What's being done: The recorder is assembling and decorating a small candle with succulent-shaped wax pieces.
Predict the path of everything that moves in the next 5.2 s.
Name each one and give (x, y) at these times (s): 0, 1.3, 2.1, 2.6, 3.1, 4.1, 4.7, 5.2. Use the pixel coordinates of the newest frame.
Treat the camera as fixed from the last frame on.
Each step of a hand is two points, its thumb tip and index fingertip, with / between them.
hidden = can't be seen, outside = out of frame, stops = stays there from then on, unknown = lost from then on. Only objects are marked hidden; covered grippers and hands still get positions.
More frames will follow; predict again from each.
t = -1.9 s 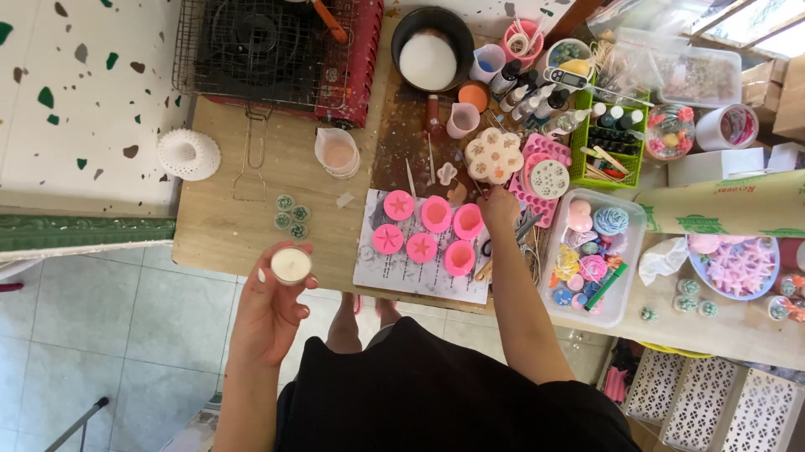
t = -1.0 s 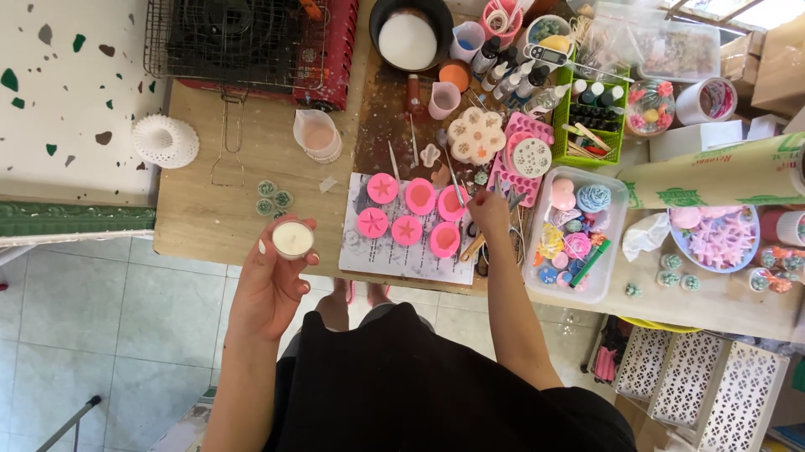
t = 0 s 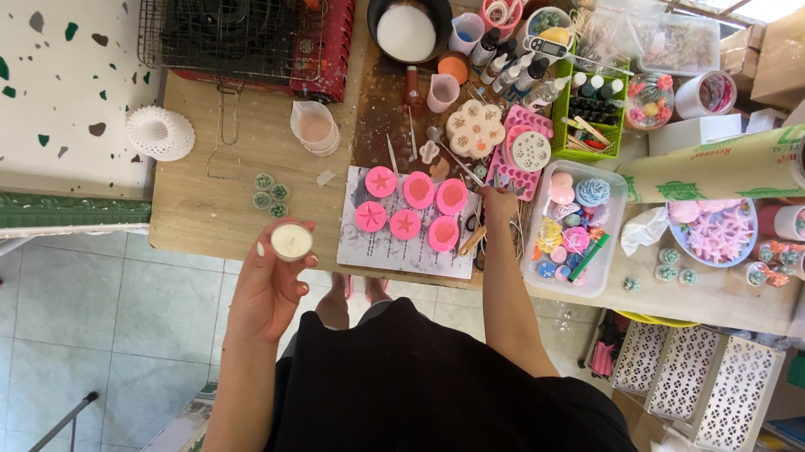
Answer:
small white candle in clear cup: (292, 241) (345, 223) (316, 217) (327, 212) (323, 214) (315, 217) (320, 216) (330, 209)
wooden-handled craft knife: (474, 239) (474, 239) (474, 239) (474, 239) (492, 226) (488, 231) (478, 237) (473, 231)
left hand: (259, 241)/(288, 222) (324, 221)/(347, 205) (291, 211)/(321, 202) (306, 207)/(330, 200) (300, 207)/(328, 202) (291, 210)/(320, 203) (297, 208)/(326, 203) (306, 201)/(337, 196)
right hand: (484, 186)/(486, 190) (496, 183)/(498, 180) (510, 261)/(512, 262) (497, 257)/(493, 265) (476, 233)/(491, 242) (478, 237)/(489, 246) (460, 250)/(462, 255) (519, 261)/(521, 266)

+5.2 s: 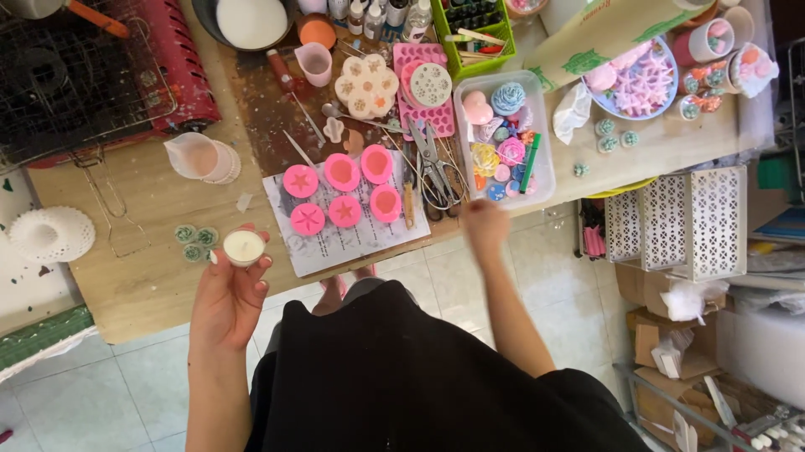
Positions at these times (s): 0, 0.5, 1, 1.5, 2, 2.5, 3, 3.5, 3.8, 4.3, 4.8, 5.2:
small white candle in clear cup: (244, 246) (239, 250) (227, 257) (219, 289) (170, 345) (190, 296) (230, 253) (226, 261) (224, 261) (224, 260) (243, 250) (308, 230)
thin metal spatula spoon with flat tip: (306, 117) (306, 117) (306, 117) (306, 117) (298, 109) (382, 140) (427, 182) (418, 164) (415, 161) (416, 161) (420, 158) (451, 151)
left hand: (211, 251)/(246, 230) (204, 255)/(244, 229) (192, 265)/(231, 237) (185, 302)/(220, 269) (130, 366)/(171, 320) (152, 312)/(192, 272) (191, 260)/(235, 230) (185, 270)/(231, 239) (185, 271)/(229, 240) (183, 268)/(229, 239) (212, 255)/(243, 228) (291, 237)/(306, 205)
right hand: (465, 203)/(470, 207) (470, 186)/(473, 188) (419, 197)/(429, 203) (328, 135)/(330, 130) (318, 126)/(325, 121) (401, 137)/(400, 134) (450, 165)/(443, 162) (436, 157)/(430, 152) (437, 157)/(430, 153) (437, 158)/(429, 155) (445, 156)/(438, 153) (489, 133)/(477, 136)

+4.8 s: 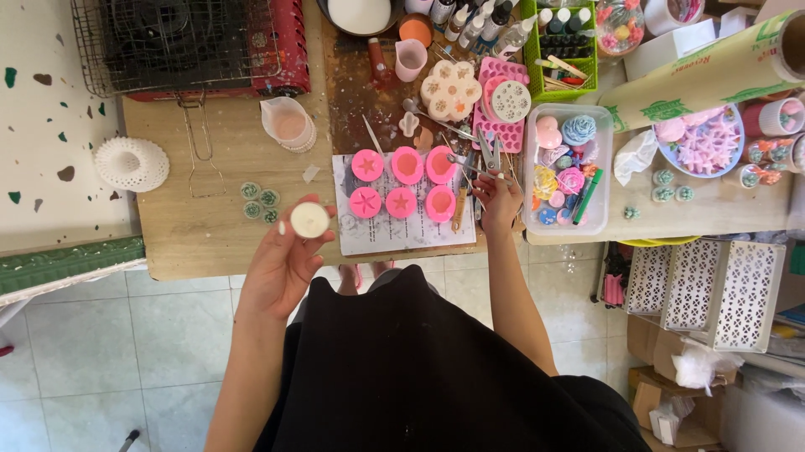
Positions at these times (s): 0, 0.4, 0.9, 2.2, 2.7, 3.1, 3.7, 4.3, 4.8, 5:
small white candle in clear cup: (309, 220) (379, 214) (449, 209) (453, 214) (454, 218) (451, 218) (450, 220) (441, 213) (446, 221) (448, 222)
thin metal spatula spoon with flat tip: (482, 171) (539, 170) (582, 218) (524, 323) (503, 376) (497, 385) (478, 394) (498, 357) (517, 349) (500, 374)
left hand: (284, 218)/(312, 199) (365, 218)/(380, 190) (427, 210)/(451, 186) (428, 215)/(459, 178) (430, 222)/(464, 181) (423, 223)/(460, 180) (419, 221)/(458, 180) (399, 211)/(449, 186) (403, 221)/(457, 184) (409, 221)/(460, 185)
right hand: (500, 175)/(492, 170) (565, 161)/(551, 161) (656, 189)/(627, 189) (626, 290)/(604, 269) (589, 335)/(580, 318) (597, 343)/(583, 325) (576, 336)/(566, 318) (614, 339)/(604, 304) (644, 370)/(627, 329) (610, 355)/(601, 317)

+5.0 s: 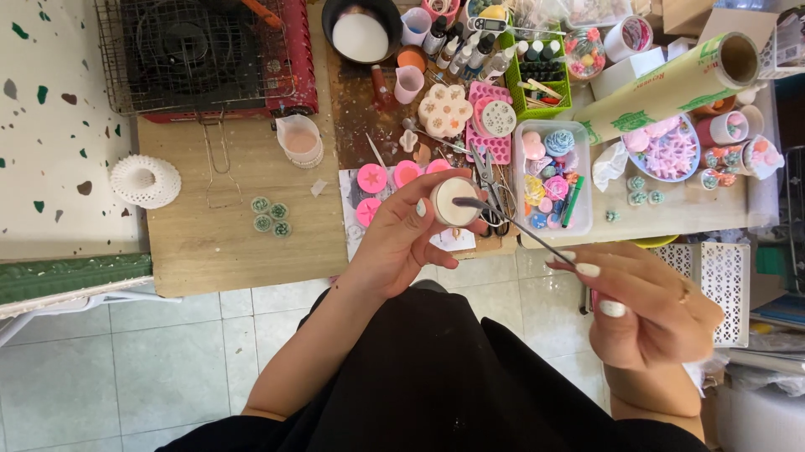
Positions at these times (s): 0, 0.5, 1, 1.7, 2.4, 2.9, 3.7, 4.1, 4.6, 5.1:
small white candle in clear cup: (455, 202) (454, 205) (453, 202) (455, 205) (456, 208) (455, 208) (418, 194) (329, 203) (323, 253) (341, 222)
thin metal spatula spoon with flat tip: (538, 239) (531, 229) (527, 232) (500, 241) (513, 239) (525, 246) (562, 191) (460, 146) (415, 133) (426, 133)
left hand: (423, 199)/(462, 173) (421, 205)/(458, 174) (432, 210)/(450, 168) (441, 223)/(445, 172) (438, 220)/(455, 174) (436, 218)/(454, 173) (391, 197)/(410, 165) (308, 217)/(316, 180) (303, 260)/(315, 231) (319, 230)/(331, 202)
right hand: (608, 280)/(596, 258) (603, 275)/(590, 253) (601, 286)/(589, 270) (560, 293)/(545, 277) (576, 281)/(568, 271) (583, 288)/(575, 278) (630, 207)/(609, 200) (478, 154)/(475, 154) (421, 145)/(418, 145) (489, 183)/(495, 177)

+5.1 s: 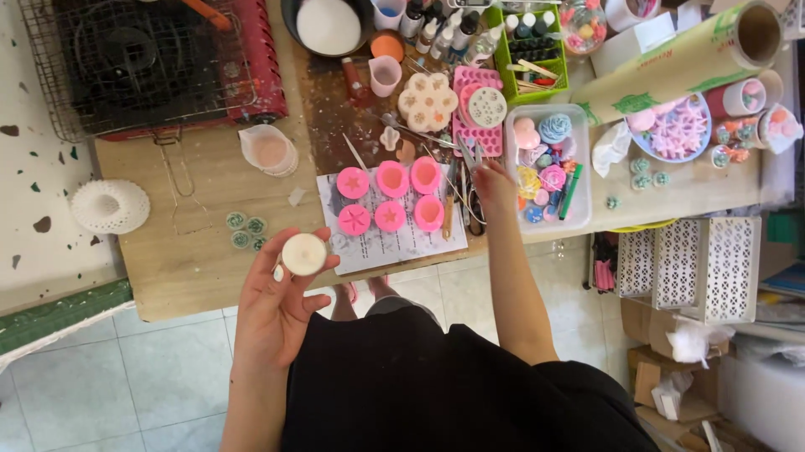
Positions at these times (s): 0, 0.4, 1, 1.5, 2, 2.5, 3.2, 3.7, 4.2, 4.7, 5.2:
small white candle in clear cup: (304, 254) (317, 245) (321, 248) (350, 253) (443, 318) (444, 328) (444, 330) (449, 331) (446, 329) (452, 334) (456, 337)
long wooden skewer: hidden (494, 182) (491, 173) (514, 187) (654, 374) outside (667, 415) (665, 416) (646, 388) (631, 391) (612, 380)
left hand: (278, 268)/(293, 230) (294, 260)/(312, 218) (299, 261)/(320, 221) (338, 268)/(347, 226) (422, 348)/(436, 278) (426, 361)/(437, 289) (428, 366)/(434, 290) (434, 366)/(440, 290) (428, 364)/(438, 287) (433, 372)/(444, 295) (436, 372)/(446, 294)
right hand: (481, 167)/(487, 159) (483, 203)/(483, 199) (496, 187)/(496, 189) (506, 176)/(506, 178) (579, 331)/(606, 329) (561, 378)/(610, 377) (541, 338)/(584, 340) (546, 343)/(591, 345) (541, 333)/(572, 333) (542, 328)/(576, 333) (535, 326)/(562, 325)

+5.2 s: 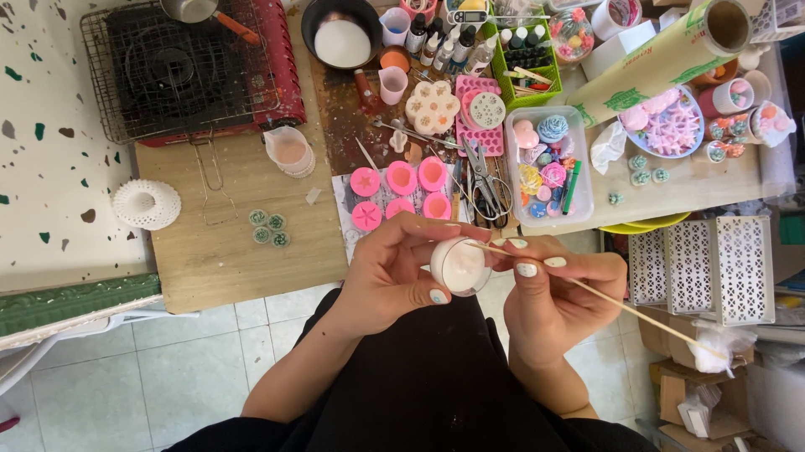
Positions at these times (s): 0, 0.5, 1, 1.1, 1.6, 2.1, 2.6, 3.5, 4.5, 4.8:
long wooden skewer: (599, 294) (594, 276) (602, 287) (607, 288) (617, 288) (629, 285) (617, 289) (615, 296) (630, 295) (622, 266)
left hand: (444, 295)/(451, 233) (441, 292)/(462, 233) (442, 290)/(464, 232) (442, 290)/(465, 232) (444, 291)/(467, 233) (445, 289)/(468, 234) (443, 288)/(467, 232) (442, 287)/(461, 231) (436, 282)/(458, 224) (433, 275)/(461, 226)

